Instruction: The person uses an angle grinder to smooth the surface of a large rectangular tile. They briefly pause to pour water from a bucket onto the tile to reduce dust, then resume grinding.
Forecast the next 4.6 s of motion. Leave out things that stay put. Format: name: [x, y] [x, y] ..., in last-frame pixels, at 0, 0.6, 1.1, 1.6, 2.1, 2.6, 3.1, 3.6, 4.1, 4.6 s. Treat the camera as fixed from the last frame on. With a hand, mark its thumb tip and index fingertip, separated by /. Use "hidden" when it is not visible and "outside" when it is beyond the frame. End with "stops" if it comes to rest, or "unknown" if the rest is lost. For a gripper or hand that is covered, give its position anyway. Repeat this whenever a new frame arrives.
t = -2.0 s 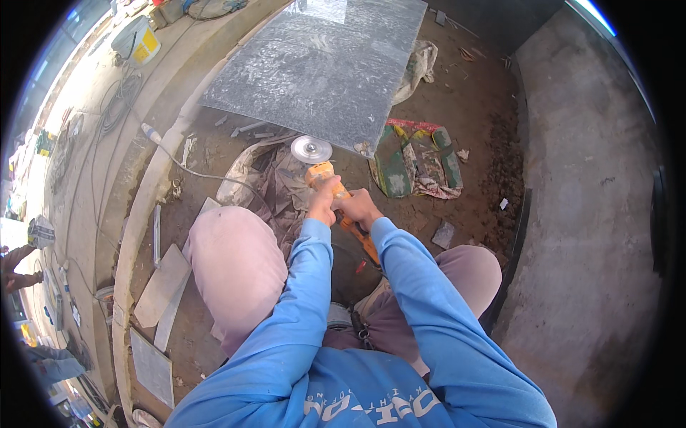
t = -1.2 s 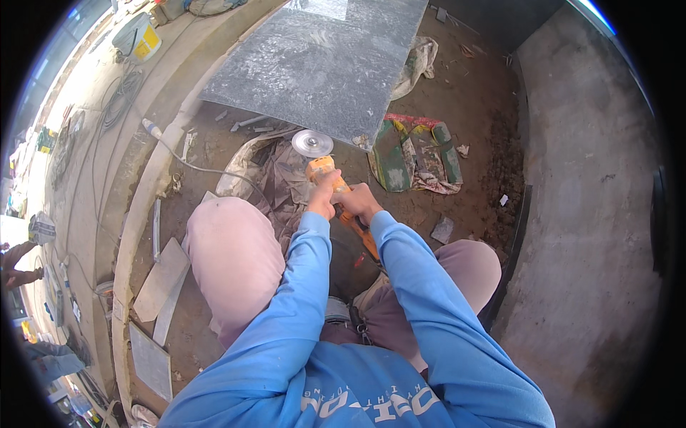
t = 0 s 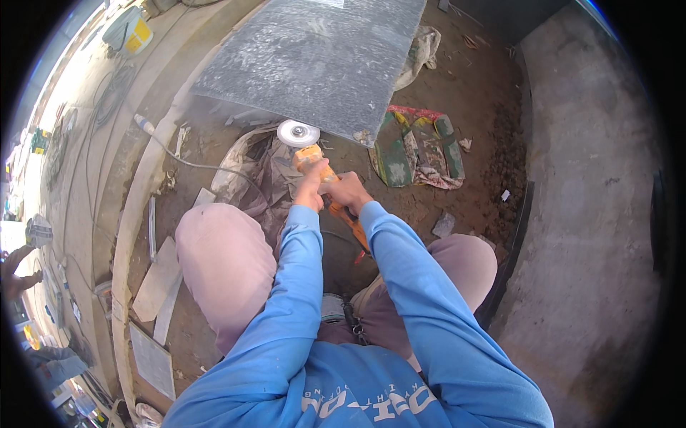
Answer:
orange angle grinder: [323, 170] [310, 167] [314, 166] [320, 170] [327, 175] [334, 179] [337, 181] [334, 178] [329, 175] [321, 172]
left hand: [324, 159]/[320, 161] [315, 156]/[312, 157] [316, 156]/[313, 157] [324, 162]/[320, 162] [330, 166]/[326, 166] [337, 170]/[333, 171] [341, 172]/[337, 172] [337, 169]/[333, 169] [328, 167]/[328, 169] [313, 165]/[328, 167]

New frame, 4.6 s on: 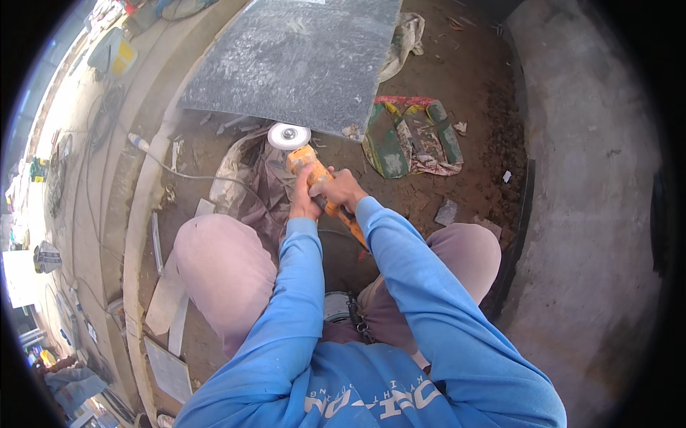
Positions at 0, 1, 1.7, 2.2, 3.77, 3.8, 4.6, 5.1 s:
orange angle grinder: [315, 171] [318, 171] [329, 176] [334, 178] [339, 182] [340, 182] [346, 184] [348, 184]
left hand: [306, 165]/[322, 165] [310, 163]/[321, 164] [323, 167]/[333, 170] [328, 170]/[338, 172] [333, 173]/[345, 177] [333, 173]/[346, 177] [339, 174]/[351, 179] [342, 175]/[351, 178]
right hand: [313, 190]/[324, 186] [316, 191]/[328, 191] [327, 198]/[338, 195] [332, 201]/[342, 199] [338, 204]/[346, 201] [339, 204]/[347, 201] [343, 205]/[350, 204] [346, 206]/[353, 205]

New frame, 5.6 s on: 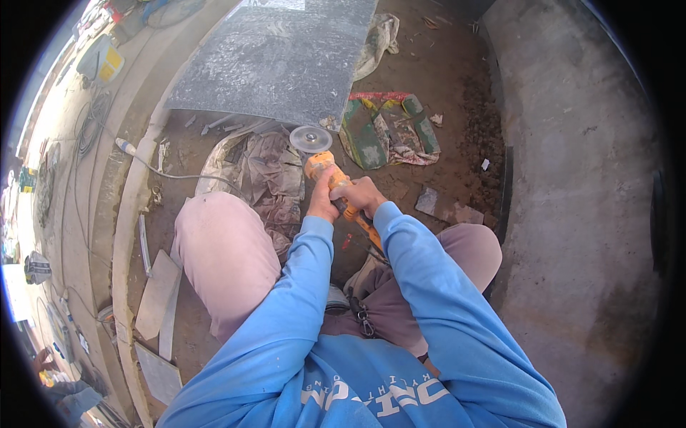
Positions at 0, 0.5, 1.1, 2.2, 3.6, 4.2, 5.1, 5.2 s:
orange angle grinder: [334, 175] [337, 176] [330, 173] [303, 164] [292, 156] [290, 154] [307, 164] [309, 165]
left hand: [329, 167]/[338, 170] [332, 168]/[342, 171] [325, 165]/[335, 168] [298, 156]/[305, 157] [292, 146]/[301, 149] [286, 147]/[295, 150] [303, 157]/[309, 158] [303, 158]/[311, 160]
right hand: [333, 195]/[339, 194] [336, 196]/[344, 196] [330, 192]/[336, 192] [302, 180]/[312, 182] [299, 170]/[302, 171] [290, 171]/[298, 172] [306, 183]/[314, 183] [308, 185]/[317, 186]

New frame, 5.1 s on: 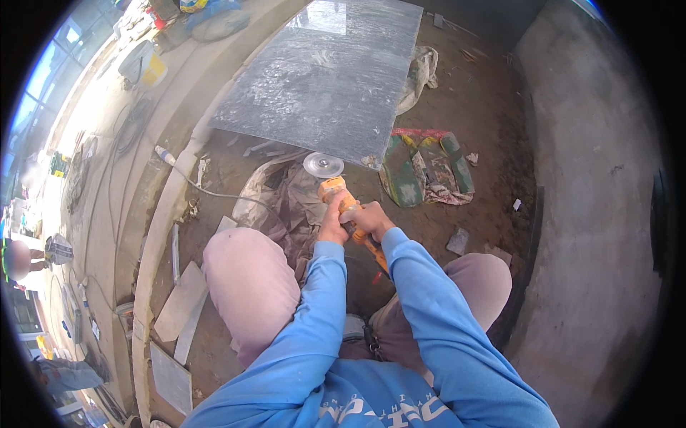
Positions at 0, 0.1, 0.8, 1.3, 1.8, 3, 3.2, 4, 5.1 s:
orange angle grinder: [344, 199] [346, 200] [343, 199] [342, 196] [336, 194] [339, 197] [340, 200] [335, 196] [327, 190]
left hand: [341, 192]/[347, 193] [341, 193]/[348, 195] [343, 193]/[349, 195] [339, 191]/[345, 193] [334, 190]/[341, 191] [336, 190]/[342, 190] [339, 192]/[345, 193] [333, 188]/[340, 190] [324, 181]/[331, 183]
right hand: [342, 218]/[350, 218] [344, 220]/[352, 221] [344, 218]/[351, 219] [340, 216]/[346, 216] [335, 213]/[343, 213] [338, 214]/[346, 215] [340, 218]/[350, 218] [335, 212]/[344, 212] [325, 205]/[334, 207]

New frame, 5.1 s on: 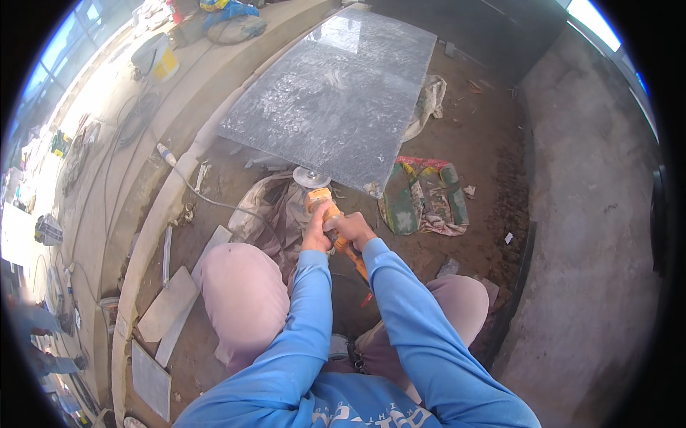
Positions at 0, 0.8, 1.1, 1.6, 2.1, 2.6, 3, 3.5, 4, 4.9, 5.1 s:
orange angle grinder: [329, 211] [345, 222] [347, 225] [346, 224] [341, 220] [338, 217] [334, 213] [340, 219] [349, 224] [349, 224] [344, 221]
left hand: [327, 201]/[333, 204] [343, 214]/[348, 216] [347, 218]/[351, 218] [345, 216]/[350, 219] [339, 214]/[343, 215] [335, 211]/[339, 212] [330, 208]/[336, 208] [338, 212]/[342, 212] [347, 216]/[352, 218] stops
right hand: [326, 226]/[334, 228] [342, 241]/[348, 242] [346, 244]/[352, 244] [345, 243]/[352, 242] [339, 238]/[348, 237] [335, 235]/[345, 235] [330, 230]/[340, 231] [338, 236]/[346, 238] [346, 243]/[352, 245] [346, 244]/[353, 244] [342, 240]/[348, 242]

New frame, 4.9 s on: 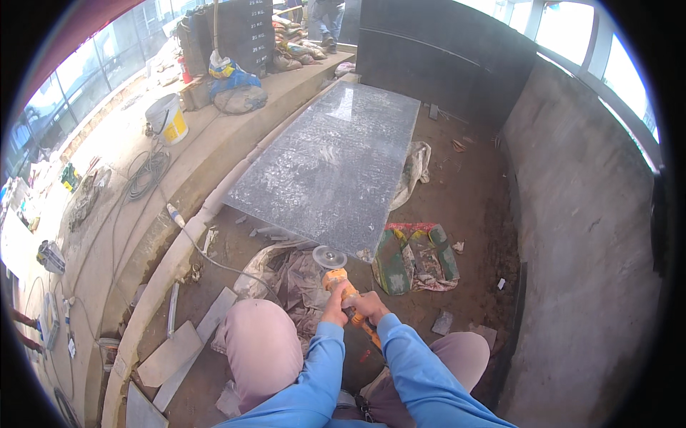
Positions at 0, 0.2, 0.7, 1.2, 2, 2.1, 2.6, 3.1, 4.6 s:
left hand: [344, 282]/[349, 284] [340, 281]/[345, 282] [339, 278]/[343, 279] [335, 274]/[339, 275] [334, 273]/[338, 274] [336, 275]/[340, 276] [348, 283]/[352, 285] [348, 282]/[352, 282] [338, 274]/[343, 276]
right hand: [344, 305]/[350, 305] [340, 302]/[346, 304] [339, 300]/[346, 302] [334, 295]/[340, 296] [333, 295]/[339, 298] [335, 297]/[341, 299] [347, 306]/[352, 307] [348, 305]/[353, 306] [337, 296]/[341, 298]

